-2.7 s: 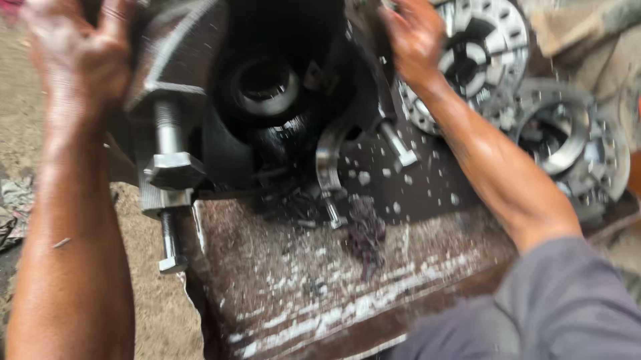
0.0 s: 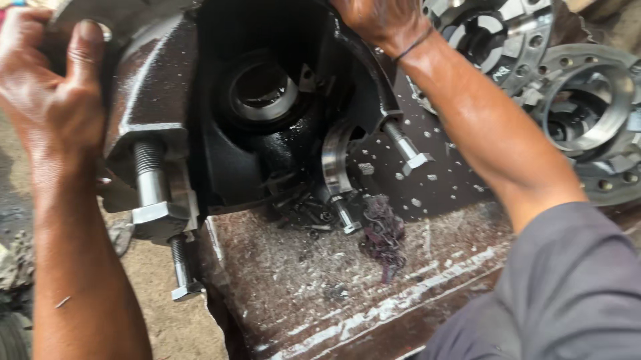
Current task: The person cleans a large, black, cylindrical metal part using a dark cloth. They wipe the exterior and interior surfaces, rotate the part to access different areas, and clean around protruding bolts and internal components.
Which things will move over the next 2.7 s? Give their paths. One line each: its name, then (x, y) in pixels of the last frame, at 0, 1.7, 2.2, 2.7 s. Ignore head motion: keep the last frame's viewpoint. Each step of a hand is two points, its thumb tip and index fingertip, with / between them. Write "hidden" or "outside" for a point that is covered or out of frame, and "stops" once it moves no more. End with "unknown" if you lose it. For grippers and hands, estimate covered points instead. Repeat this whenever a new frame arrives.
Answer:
large black metal housing with bolts: (250, 100) (257, 128) (237, 123) (248, 110)
left hand: (94, 54)/(74, 46) (104, 78)/(94, 81) (130, 129)/(135, 139) (252, 276)/(247, 286)

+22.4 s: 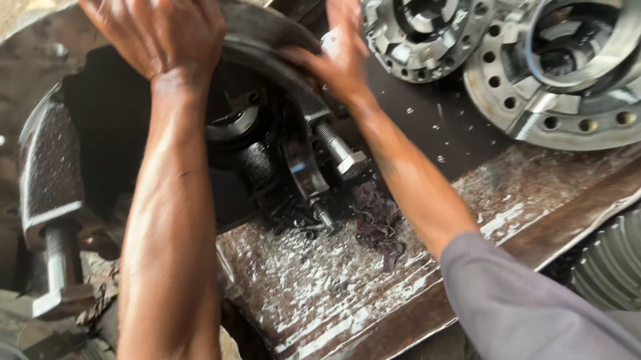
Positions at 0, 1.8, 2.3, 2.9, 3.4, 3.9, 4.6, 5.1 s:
large black metal housing with bolts: (195, 140) (199, 135) (207, 156) (149, 233) (188, 192) (198, 151) (110, 233) (63, 305)
dark purple cloth: (379, 222) (379, 222) (379, 222) (379, 222) (379, 222) (385, 239) (365, 124) (337, 139)
right hand: (284, 56)/outside (307, 63)/(347, 18) (344, 112)/(346, 75) (415, 99)/(426, 84) (391, 149)/(389, 128) (383, 243)/(357, 202) (364, 113)/(366, 81) (350, 112)/(336, 95)

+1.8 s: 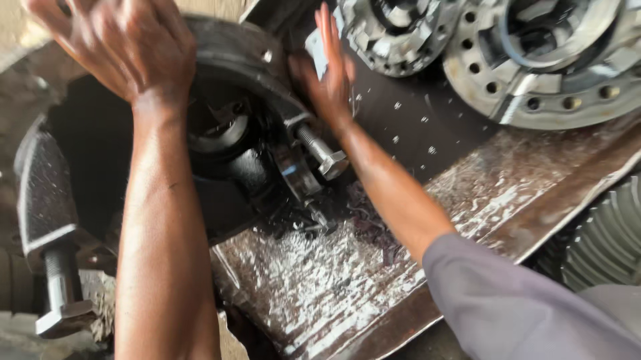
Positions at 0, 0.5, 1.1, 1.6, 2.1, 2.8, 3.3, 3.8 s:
large black metal housing with bolts: (190, 145) (199, 165) (146, 246) (181, 203) (191, 161) (104, 249) (64, 323) (56, 293)
dark purple cloth: (369, 217) (369, 217) (369, 217) (369, 217) (385, 234) (356, 121) (324, 139) (157, 67)
left hand: (141, 2)/(149, 9) (116, 89)/(22, 24) (64, 258)/(28, 237) (77, 233)/(54, 240) (82, 192)/(83, 193) outside outside outside
right hand: (293, 65)/(329, 17) (334, 111)/(333, 74) (405, 92)/(414, 77) (386, 144)/(382, 123) (383, 239)/(355, 200) (354, 110)/(354, 79) (337, 111)/(322, 95) (213, 21)/(161, 27)

